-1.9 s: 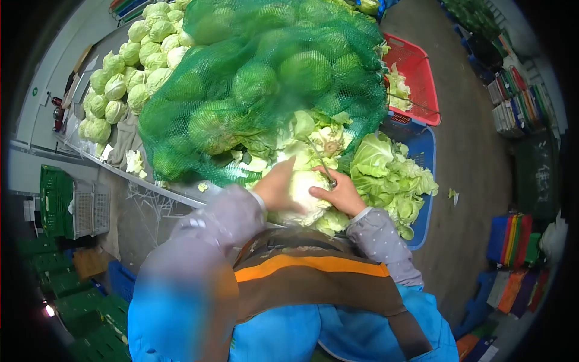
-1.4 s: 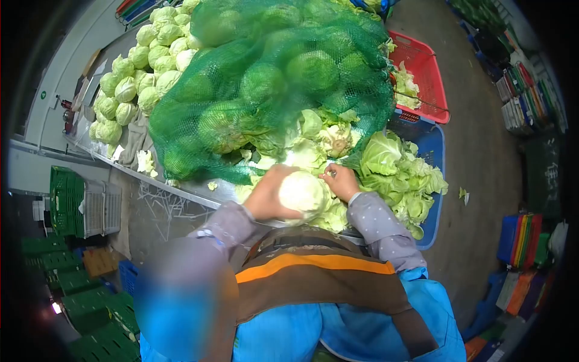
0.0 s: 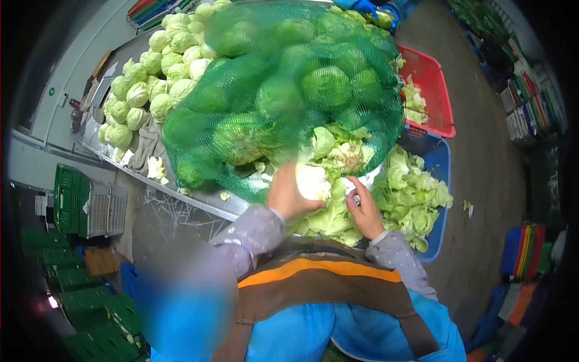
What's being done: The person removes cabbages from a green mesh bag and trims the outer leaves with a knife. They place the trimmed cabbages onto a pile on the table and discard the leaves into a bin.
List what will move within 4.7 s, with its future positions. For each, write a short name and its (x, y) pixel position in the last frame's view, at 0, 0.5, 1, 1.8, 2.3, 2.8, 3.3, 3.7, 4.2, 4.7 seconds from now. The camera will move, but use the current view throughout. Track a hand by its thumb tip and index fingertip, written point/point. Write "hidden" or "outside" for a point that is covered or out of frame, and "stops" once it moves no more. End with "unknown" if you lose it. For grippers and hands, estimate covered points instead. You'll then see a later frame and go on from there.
pale green cabbage: (309, 184) (320, 188) (324, 194) (335, 188) (338, 189) (331, 192) (331, 192) (311, 181) (304, 184) (308, 198)
curved knife: (356, 196) (327, 190) (343, 168) (351, 202) (372, 190) (366, 177) (379, 164) (345, 158) (344, 182) (332, 194)
left hand: (322, 203)/(298, 159) (324, 210)/(305, 166) (326, 218)/(313, 169) (337, 214)/(324, 163) (338, 212)/(326, 161) (329, 214)/(324, 165) (327, 214)/(324, 165) (315, 200)/(296, 162) (310, 208)/(288, 163) (312, 215)/(298, 177)
right hand: (342, 201)/(346, 180) (336, 202)/(345, 181) (341, 184)/(350, 169) (367, 215)/(368, 215) (364, 192)/(366, 182) (344, 186)/(355, 162) (364, 176)/(369, 173) (329, 185)/(334, 171) (337, 183)/(351, 157) (330, 202)/(328, 191)

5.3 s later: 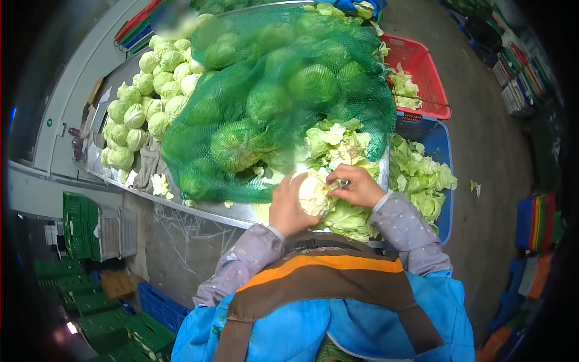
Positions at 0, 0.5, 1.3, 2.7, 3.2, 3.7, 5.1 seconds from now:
pale green cabbage: (313, 195) (286, 195) (293, 195) (312, 203) (348, 225) (350, 230) (347, 250)
curved knife: (340, 182) (369, 162) (343, 141) (383, 160) (340, 168) (347, 170) (368, 181)
left hand: (317, 215)/(305, 175) (278, 212)/(275, 174) (266, 179)/(308, 183) (303, 248)/(291, 170) (332, 256)/(344, 217) (338, 265)/(349, 202) (322, 253)/(312, 224)
right hand: (329, 196)/(327, 181) (353, 175)/(356, 154) (341, 205)/(332, 146) (367, 191)/(347, 167) (382, 192)/(327, 199) (372, 197)/(330, 203) (384, 248)/(342, 206)

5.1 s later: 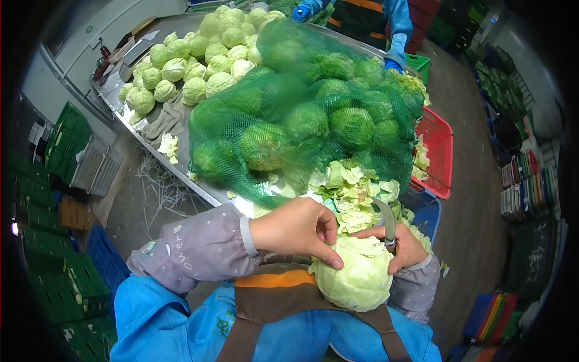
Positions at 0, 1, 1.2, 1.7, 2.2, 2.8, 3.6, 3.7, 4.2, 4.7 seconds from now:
pale green cabbage: (354, 272) (347, 260) (347, 258) (333, 262) (331, 255) (308, 199) (136, 72) (141, 72) (144, 62) (144, 62)
curved knife: (388, 223) (373, 206) (371, 204) (364, 215) (348, 208) (351, 173) (249, 133) (246, 126) (337, 185) (377, 200)
torn pale cabbage leaf: hidden (306, 98) (295, 115) stops
left hand: (335, 268)/(330, 242) (269, 166)/(306, 158) (333, 258)/(341, 192) (324, 262)/(338, 231) (323, 224)/(332, 215) (277, 184)/(301, 189) (132, 63)/(123, 77) (138, 64)/(127, 78) (158, 60)/(166, 55) (250, 143)/(259, 122)
right hand: (386, 278)/(356, 236) (377, 235)/(345, 231) (373, 227)/(347, 228) (371, 254)/(336, 228) (353, 235)/(327, 231) (328, 198)/(320, 181) (232, 149)/(240, 150) (229, 141)/(237, 142) (300, 185)/(317, 182) (353, 213)/(363, 198)

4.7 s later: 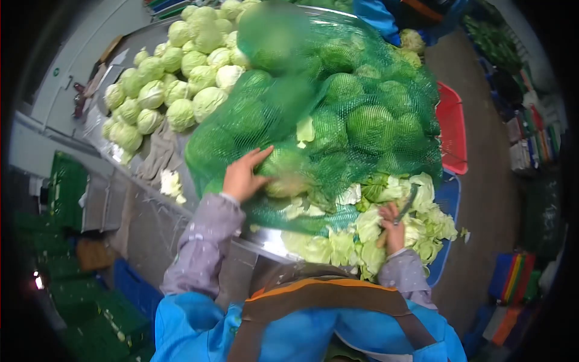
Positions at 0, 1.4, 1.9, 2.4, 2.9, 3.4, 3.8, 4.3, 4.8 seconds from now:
curved knife: (405, 205) (393, 248) (389, 255) (376, 229) (372, 228) (436, 235) (391, 244) (391, 215) (394, 229)
cabbage with dark outer leaves: (286, 172) (345, 219) (362, 226) (363, 222) (332, 228) (343, 240) (361, 240) (364, 240) (370, 233)
left hand: (264, 176)/(268, 149) (352, 241)/(350, 201) (371, 248)/(362, 206) (372, 245)/(365, 205) (333, 253)/(318, 213) (343, 252)/(334, 218) (371, 249)/(358, 207) (375, 251)/(353, 212) (381, 242)/(363, 203)
right hand: (383, 223)/(391, 203) (382, 254)/(388, 243) (386, 261)/(388, 252) (377, 252)/(380, 246) (375, 246)/(377, 238) (421, 254)/(426, 245) (384, 248)/(392, 228) (388, 234)/(391, 219) (396, 246)/(404, 228)

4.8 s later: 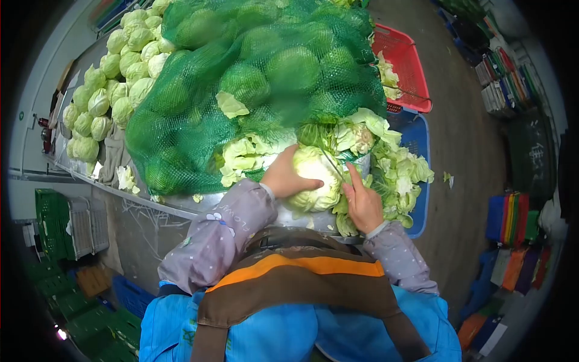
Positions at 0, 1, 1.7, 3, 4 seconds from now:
curved knife: (335, 167) (335, 146) (323, 180) (347, 147) (319, 159)
cabbage with dark outer leaves: (314, 179) (318, 189) (315, 189) (280, 191) (303, 183)
left hand: (321, 185)/(295, 147) (325, 201)/(291, 164) (322, 201)/(291, 163) (287, 202)/(258, 186) (318, 194)/(279, 152)
right hand: (342, 187)/(348, 164) (336, 158)/(332, 150) (337, 200)/(346, 177) (324, 157)/(347, 127) (326, 171)/(330, 143)

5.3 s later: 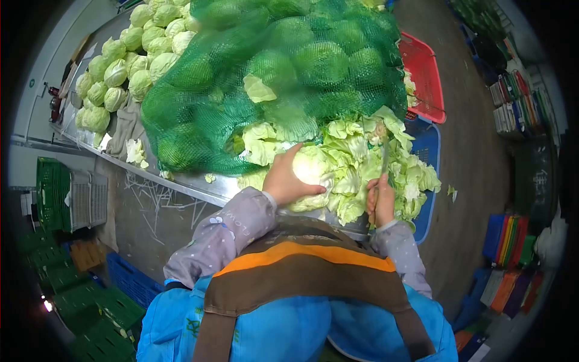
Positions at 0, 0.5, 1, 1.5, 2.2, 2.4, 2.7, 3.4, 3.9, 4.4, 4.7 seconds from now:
curved knife: (384, 165) (389, 159) (321, 147) (339, 176) (346, 172) (310, 171) (327, 146) (301, 166) (344, 126) (342, 149) (363, 109)
cabbage with dark outer leaves: (310, 176) (309, 178) (279, 185) (276, 185) (300, 174) (299, 172) (302, 168) (282, 181) (279, 183) (246, 138) (243, 142)
left hand: (321, 191)/(298, 145) (323, 189)/(297, 143) (274, 208)/(266, 150) (259, 175)/(250, 170) (308, 195)/(286, 150) (307, 185)/(284, 149) (313, 189)/(282, 153) (290, 184)/(258, 159) (282, 212)/(264, 151) (225, 153)/(242, 122) (222, 171)/(227, 120)
right hand: (377, 178)/(366, 184) (384, 171)/(372, 182) (313, 167)/(312, 156) (332, 184)/(333, 162) (340, 179)/(354, 154) (323, 189)/(333, 162) (330, 163)/(334, 150) (311, 182)/(314, 165) (332, 144)/(351, 110) (307, 190)/(316, 168) (309, 159)/(312, 152)

